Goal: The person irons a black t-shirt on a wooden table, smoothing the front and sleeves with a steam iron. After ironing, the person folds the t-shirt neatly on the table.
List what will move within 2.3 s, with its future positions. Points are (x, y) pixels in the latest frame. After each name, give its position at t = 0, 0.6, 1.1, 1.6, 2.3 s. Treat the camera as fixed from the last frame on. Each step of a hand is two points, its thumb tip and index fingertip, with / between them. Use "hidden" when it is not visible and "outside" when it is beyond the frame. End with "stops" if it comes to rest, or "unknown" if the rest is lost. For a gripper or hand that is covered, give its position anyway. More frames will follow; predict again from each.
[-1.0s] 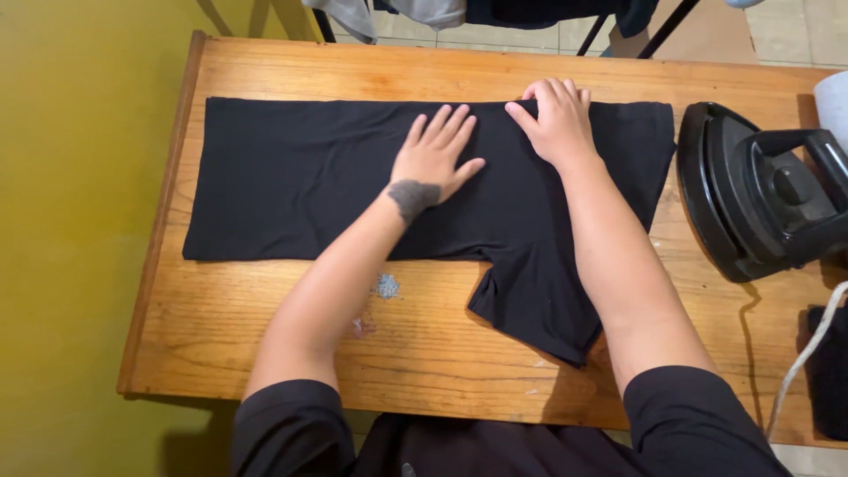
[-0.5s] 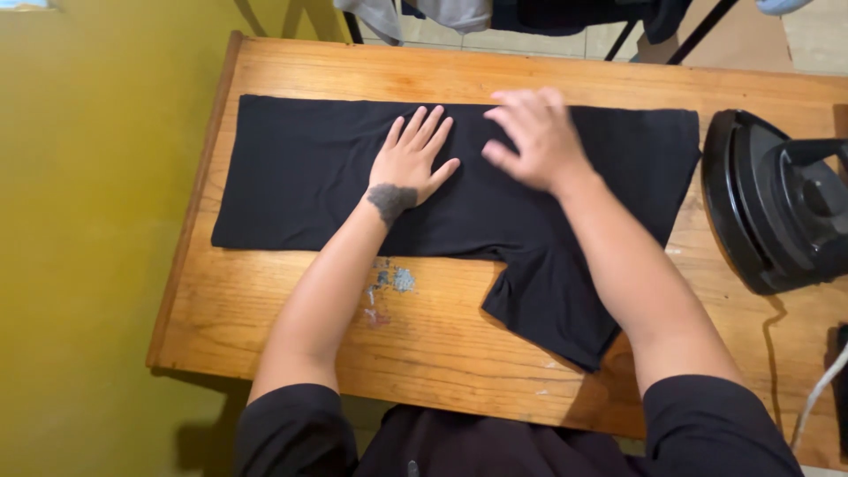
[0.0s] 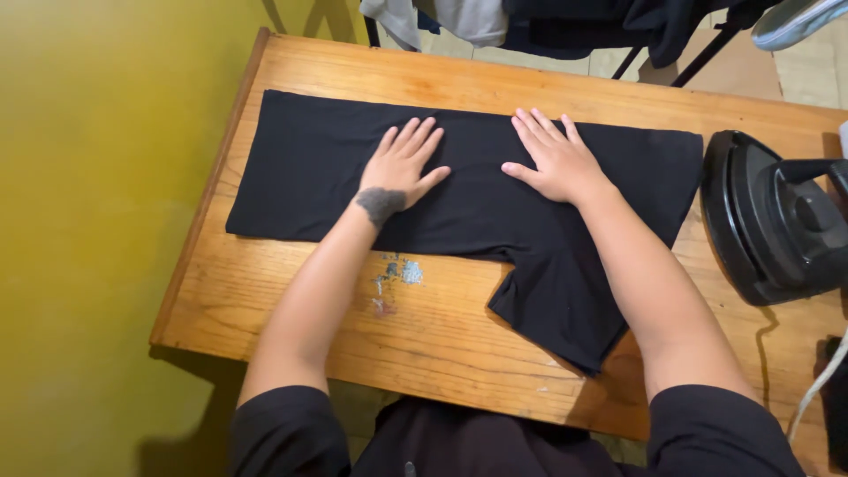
left hand: (446, 171)/(441, 132) (428, 166)/(413, 128) (384, 140)/(375, 119) (366, 100)/(364, 103) (349, 127)/(336, 101)
right hand: (504, 169)/(513, 124) (509, 172)/(519, 127) (419, 175)/(419, 127) stops

